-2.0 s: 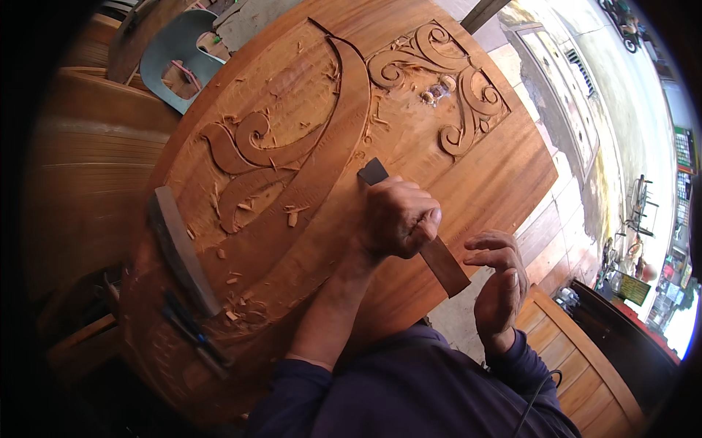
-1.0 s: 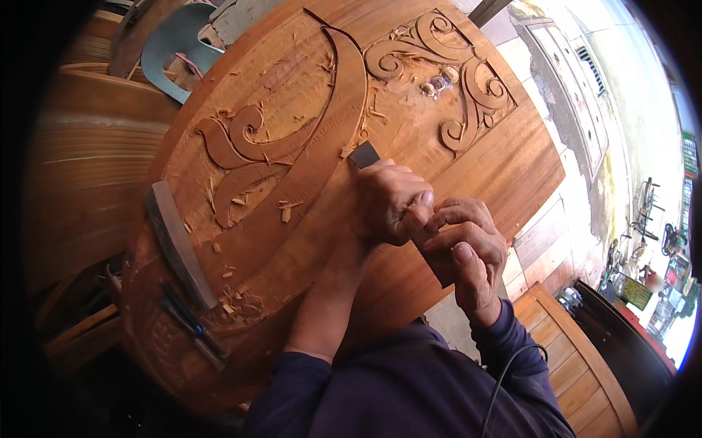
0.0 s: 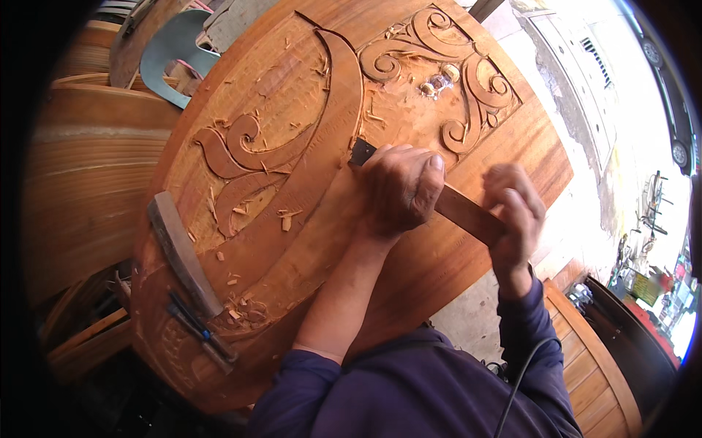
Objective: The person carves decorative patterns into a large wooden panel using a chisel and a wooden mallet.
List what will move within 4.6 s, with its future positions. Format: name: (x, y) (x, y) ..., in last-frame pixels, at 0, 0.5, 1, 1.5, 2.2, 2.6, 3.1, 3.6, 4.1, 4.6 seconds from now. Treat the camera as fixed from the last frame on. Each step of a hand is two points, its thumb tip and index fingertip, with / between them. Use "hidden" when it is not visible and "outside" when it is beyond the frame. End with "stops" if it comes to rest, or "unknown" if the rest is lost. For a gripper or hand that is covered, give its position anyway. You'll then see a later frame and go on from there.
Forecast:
wide flat chisel with wooden handle: (432, 194) (397, 237) (396, 226) (409, 223) (387, 238) (389, 230) (406, 223) (420, 224) (433, 198) (440, 206)
left hand: (429, 163)/(424, 180) (434, 238)/(413, 233) (422, 220)/(406, 225) (416, 190)/(411, 205) (410, 229)/(394, 237) (414, 224)/(402, 228) (430, 224)/(428, 203) (401, 237)/(405, 200) (430, 218)/(440, 188) (304, 208)/(272, 171)
right hand: (512, 207)/(497, 212) (422, 264)/(416, 246) (422, 247)/(416, 236) (465, 213)/(447, 220) (411, 269)/(403, 241) (421, 257)/(412, 230) (443, 249)/(432, 220) (442, 266)/(442, 230) (456, 244)/(455, 211) (457, 244)/(457, 211)

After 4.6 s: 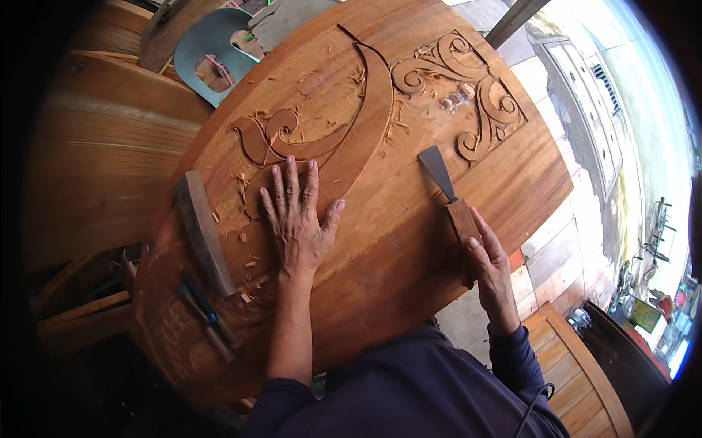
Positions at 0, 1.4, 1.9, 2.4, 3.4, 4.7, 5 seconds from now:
wide flat chisel with wooden handle: (455, 208) (407, 223) (396, 244) (406, 228) (418, 215) (428, 253) (380, 275)
left hand: (333, 198)/(308, 161) (429, 214)/(420, 219) (415, 234)/(403, 241) (424, 232)/(416, 232) (438, 205)/(430, 213) (390, 293)/(391, 260) (406, 280)/(395, 272)
right hand: (469, 242)/(470, 215) (434, 244)/(425, 223) (411, 270)/(407, 244) (429, 258)/(424, 236) (444, 234)/(435, 213) (443, 290)/(442, 259) (399, 308)/(397, 283)

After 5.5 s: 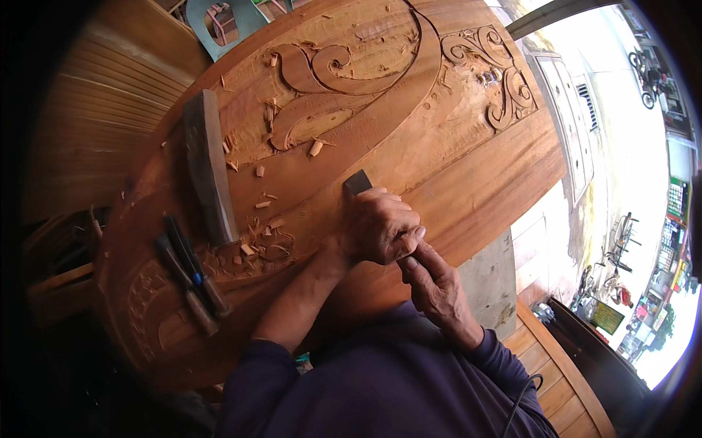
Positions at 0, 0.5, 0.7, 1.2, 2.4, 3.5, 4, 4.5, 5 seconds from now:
wide flat chisel with wooden handle: (393, 230) (395, 236) (394, 237) (397, 234) (383, 232) (408, 230) (407, 229) stops
left hand: (418, 234)/(400, 237) (416, 227)/(402, 231) (414, 226)/(400, 229) (415, 223)/(400, 228) (404, 238)/(392, 230) (424, 212)/(407, 217) (421, 216)/(406, 220) (424, 203)/(410, 211) (428, 222)/(412, 226)
right hand: (407, 263)/(403, 243) (444, 285)/(433, 257) (456, 276)/(428, 267) (459, 290)/(437, 274) (390, 269)/(393, 238) (463, 253)/(429, 245) (469, 280)/(443, 267) (476, 262)/(458, 256) (412, 255)/(414, 238)

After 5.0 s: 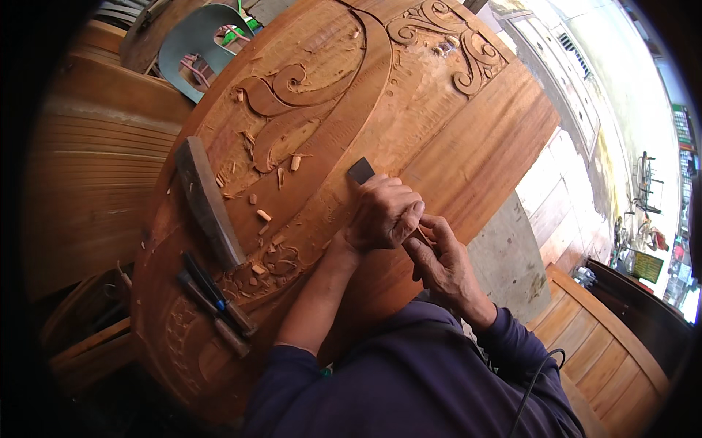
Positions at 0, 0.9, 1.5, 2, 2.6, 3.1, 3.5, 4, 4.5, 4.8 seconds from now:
wide flat chisel with wooden handle: (398, 212) (420, 180) (519, 182) (506, 171) (506, 169) (516, 170) (453, 143) (463, 112) (461, 101) (470, 119)
left hand: (417, 206)/(404, 213) (446, 186)/(441, 170) (368, 242)/(364, 207) (348, 239)/(325, 212) (393, 226)/(372, 196) (427, 155)/(417, 122) (482, 150)/(468, 149) (482, 105)/(468, 117) (475, 89)/(461, 104) (484, 104)/(472, 118)
right hand: (408, 242)/(409, 225) (442, 205)/(434, 196) (504, 220)/(508, 193) (499, 202)/(500, 176) (500, 203)/(499, 175) (511, 207)/(508, 176) (472, 162)/(457, 165) (479, 120)/(464, 123) (510, 103)/(486, 110) (568, 143)/(535, 149)

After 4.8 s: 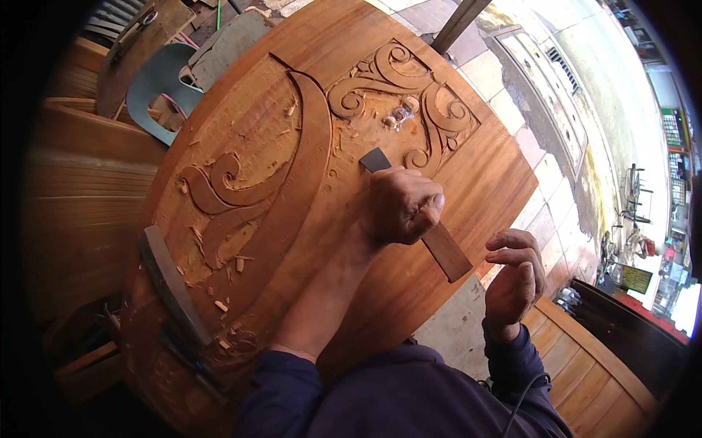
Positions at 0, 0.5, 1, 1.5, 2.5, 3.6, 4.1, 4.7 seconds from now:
wide flat chisel with wooden handle: (418, 216) (415, 211) (416, 214) (421, 207) (410, 205) (422, 210) (418, 211) (412, 196)
left hand: (436, 199)/(423, 209) (432, 188)/(420, 203) (432, 192)/(422, 206) (432, 178)/(422, 194) (427, 177)/(415, 193) (447, 197)/(429, 206) (438, 187)/(423, 200) (428, 171)/(417, 187)
right hand: (527, 264)/(489, 259) (496, 257)/(469, 242) (524, 269)/(494, 262) (490, 241)/(466, 233) (491, 238)/(461, 237) (437, 227)/(434, 215) (474, 226)/(455, 219) (476, 217)/(450, 224)

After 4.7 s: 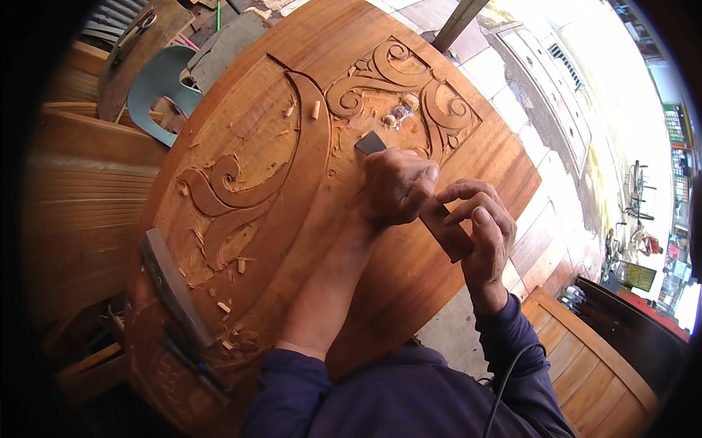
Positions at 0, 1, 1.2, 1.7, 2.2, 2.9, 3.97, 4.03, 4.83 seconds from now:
wide flat chisel with wooden handle: (416, 198) (409, 188) (414, 194) (418, 177) (430, 181) (431, 172) (461, 195) (453, 198) (417, 210)
left hand: (432, 173)/(421, 189) (424, 162)/(413, 177) (440, 179)/(428, 187) (437, 155)/(422, 172) (440, 144)/(428, 165) (439, 129)/(428, 154) (362, 113)/(362, 104) (350, 99)/(350, 92) (440, 198)/(421, 209)
right hand: (481, 220)/(454, 227) (459, 204)/(450, 209) (436, 225)/(433, 201) (439, 198)/(432, 183) (504, 192)/(467, 195) (517, 188)/(474, 191) (466, 250)/(466, 209) (463, 254)/(461, 213) (431, 236)/(424, 214)

